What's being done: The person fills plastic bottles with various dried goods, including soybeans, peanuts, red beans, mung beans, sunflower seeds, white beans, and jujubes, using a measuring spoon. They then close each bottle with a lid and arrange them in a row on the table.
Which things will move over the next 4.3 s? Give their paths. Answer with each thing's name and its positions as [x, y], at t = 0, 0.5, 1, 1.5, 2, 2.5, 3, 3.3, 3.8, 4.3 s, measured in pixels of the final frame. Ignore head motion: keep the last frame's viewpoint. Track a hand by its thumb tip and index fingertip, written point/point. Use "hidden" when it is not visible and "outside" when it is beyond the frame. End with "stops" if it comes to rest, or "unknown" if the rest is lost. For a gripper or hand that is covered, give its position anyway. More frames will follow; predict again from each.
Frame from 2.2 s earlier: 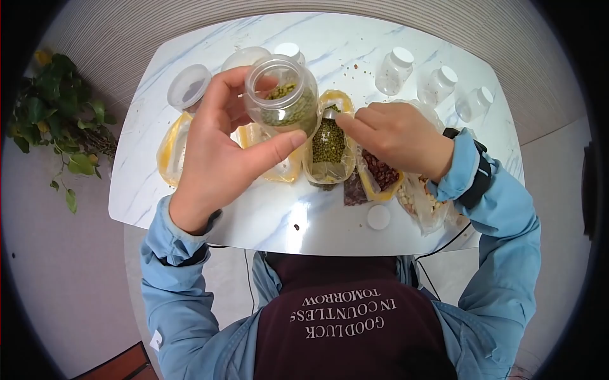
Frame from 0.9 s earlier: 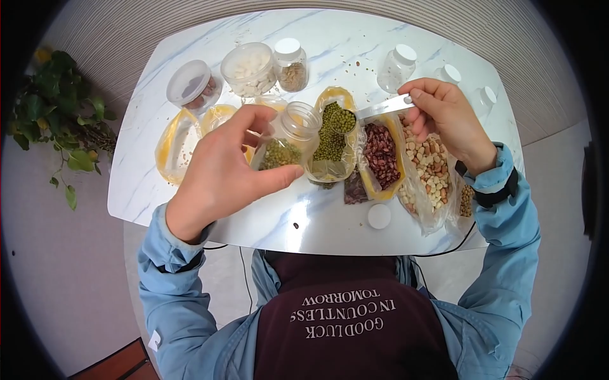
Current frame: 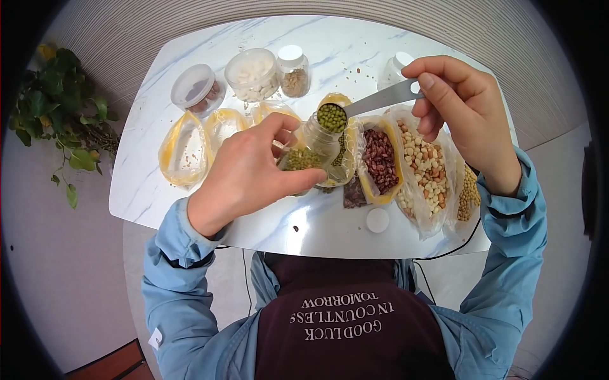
clear plastic jar of mung beans: [311, 149] [310, 146] [293, 141] [291, 142] [294, 144] [309, 151] [311, 149] [311, 148] [311, 147] [299, 135]
metal measuring spoon: [369, 104] [352, 123] [346, 124] [342, 148] [365, 124] [379, 96] [372, 98] [370, 100] [364, 114] [361, 107]
left hand: [314, 179]/[289, 126] [310, 173]/[292, 128] [302, 169]/[273, 122] [301, 170]/[271, 122] [302, 173]/[274, 125] [314, 178]/[287, 129] [319, 178]/[287, 126] [319, 176]/[288, 125] [316, 175]/[290, 124] [307, 165]/[279, 118]
right hand: [424, 78]/[402, 76] [423, 144]/[398, 130] [377, 126]/[363, 112] [369, 131]/[357, 132] [403, 106]/[391, 109] [430, 77]/[414, 78] [428, 74]/[408, 72] [430, 79]/[409, 74] [434, 115]/[414, 96] [401, 100]/[385, 85]

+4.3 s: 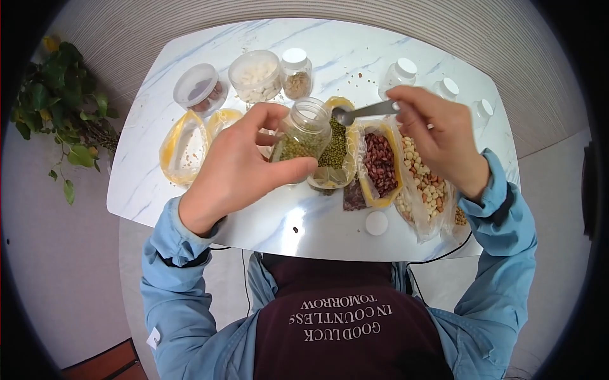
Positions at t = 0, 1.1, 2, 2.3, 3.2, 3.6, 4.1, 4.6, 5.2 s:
clear plastic jar of mung beans: [303, 137] [279, 115] [308, 154] [312, 153] [300, 141] [295, 142] [293, 144] [293, 144] [301, 153]
metal measuring spoon: [364, 111] [348, 143] [379, 103] [376, 106] [364, 106] [333, 119] [349, 143] [349, 143] [373, 110]
left hand: [311, 167]/[283, 120] [292, 148]/[258, 90] [310, 181]/[293, 128] [318, 180]/[297, 126] [304, 168]/[282, 119] [301, 172]/[279, 123] [297, 172]/[277, 123] [300, 172]/[278, 124] [311, 182]/[284, 132]
right hand: [404, 106]/[389, 90] [381, 123]/[370, 129] [436, 84]/[417, 85] [434, 85]/[414, 84] [415, 129]/[394, 101] [361, 139]/[343, 128] [371, 126]/[359, 120] [380, 119]/[370, 126] [419, 92]/[405, 94]

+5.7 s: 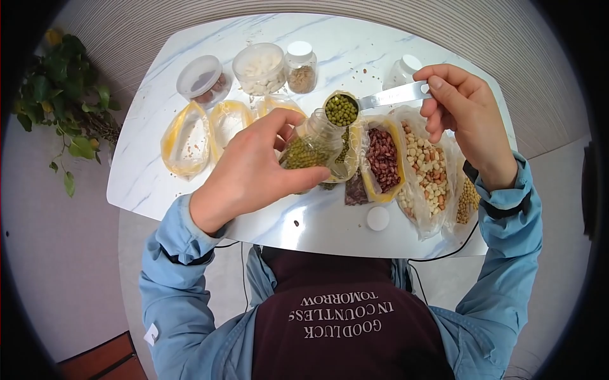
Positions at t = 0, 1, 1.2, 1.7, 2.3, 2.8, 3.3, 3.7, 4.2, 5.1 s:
clear plastic jar of mung beans: [313, 146] [304, 137] [299, 137] [298, 136] [301, 138] [310, 145] [314, 147] [315, 147] [296, 129] [292, 131]
metal measuring spoon: [375, 100] [364, 107] [347, 116] [344, 144] [364, 128] [385, 96] [374, 100] [365, 121] [362, 110] [342, 150]
left hand: [316, 175]/[296, 122] [307, 166]/[291, 116] [309, 168]/[283, 118] [304, 165]/[284, 118] [305, 166]/[285, 119] [318, 175]/[292, 123] [320, 176]/[299, 125] [325, 175]/[300, 125] [304, 159]/[281, 110] [303, 158]/[277, 111]
right hand: [431, 78]/[412, 79] [403, 113]/[391, 93] [380, 126]/[364, 109] [370, 125]/[360, 128] [399, 112]/[389, 117] [434, 81]/[417, 82] [430, 76]/[410, 77] [435, 128]/[414, 113] [395, 109]/[382, 94] [369, 132]/[360, 137]

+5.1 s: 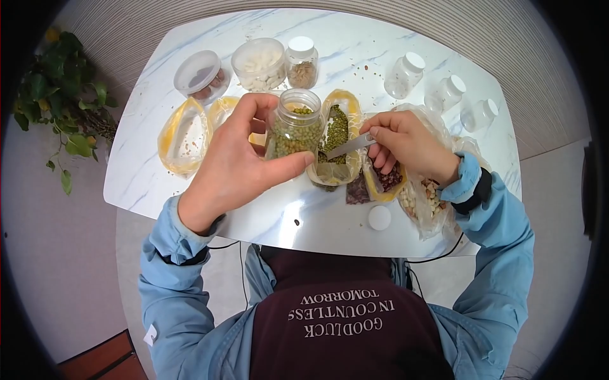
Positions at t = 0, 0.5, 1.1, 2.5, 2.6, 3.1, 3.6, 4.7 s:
clear plastic jar of mung beans: [294, 128] [293, 130] [307, 146] [305, 141] [305, 142] [301, 140] [299, 138] [311, 148]
metal measuring spoon: [344, 148] [354, 135] [387, 100] [352, 120] [341, 115] [350, 146] [349, 142] [378, 101]
left hand: [305, 157]/[278, 108] [305, 159]/[278, 108] [316, 175]/[292, 123] [317, 172]/[292, 121] [317, 172]/[292, 122] [311, 171]/[287, 122] [311, 170]/[284, 120] [311, 176]/[294, 128]
right hand: [372, 131]/[362, 135] [391, 117]/[378, 123] [437, 88]/[418, 89] [393, 135]/[374, 116] [376, 141]/[359, 125] [377, 126]/[365, 122] [377, 121]/[366, 127] [439, 81]/[416, 79]

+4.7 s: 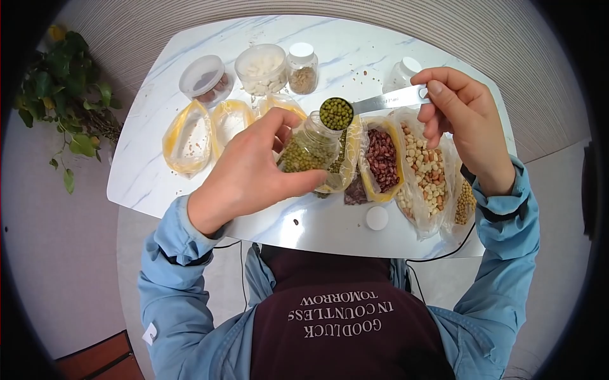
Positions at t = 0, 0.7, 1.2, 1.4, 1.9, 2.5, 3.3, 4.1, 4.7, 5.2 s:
clear plastic jar of mung beans: [309, 149] [308, 147] [318, 228] [321, 224] [327, 213] [311, 197] [313, 144] [308, 143] [309, 197] [314, 191]
metal measuring spoon: [373, 104] [373, 106] [343, 127] [339, 129] [341, 152] [354, 133] [378, 92] [375, 93] [333, 129] [343, 154]
left hand: [310, 175]/[294, 130] [312, 177]/[296, 130] [310, 258]/[321, 205] [314, 250]/[323, 200] [318, 238]/[328, 193] [306, 232]/[306, 169] [319, 172]/[295, 130] [311, 172]/[296, 128] [308, 228]/[306, 177] [314, 222]/[311, 173]
right hand: [430, 83]/[409, 82] [436, 126]/[425, 103] [376, 138]/[357, 123] [370, 139]/[352, 124] [366, 134]/[355, 138] [391, 117]/[379, 121] [433, 74]/[413, 73] [440, 104]/[417, 87] [370, 134]/[347, 123] [361, 136]/[352, 141]

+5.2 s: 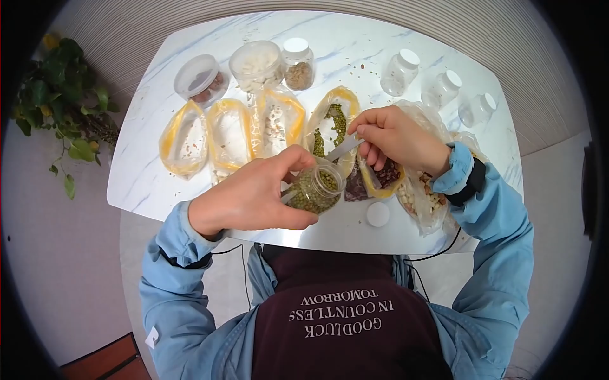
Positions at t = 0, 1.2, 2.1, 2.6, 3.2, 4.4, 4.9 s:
clear plastic jar of mung beans: [312, 187] [311, 154] [301, 157] [305, 196] [306, 188] [311, 162] [254, 168]
metal measuring spoon: [341, 149] [372, 101] [371, 97] [332, 125] [345, 141] [331, 116] [348, 142]
left hand: [312, 219]/[308, 170] [310, 186]/[292, 141] [306, 192]/[294, 137] [301, 225]/[301, 175] [303, 218]/[300, 169] [319, 194]/[297, 145] [273, 199]/[232, 142]
right hand: [358, 129]/[350, 135] [424, 75]/[404, 76] [422, 103]/[410, 86] [363, 132]/[348, 119] [374, 121]/[362, 126] [439, 166]/[420, 154] [375, 138]/[368, 129]

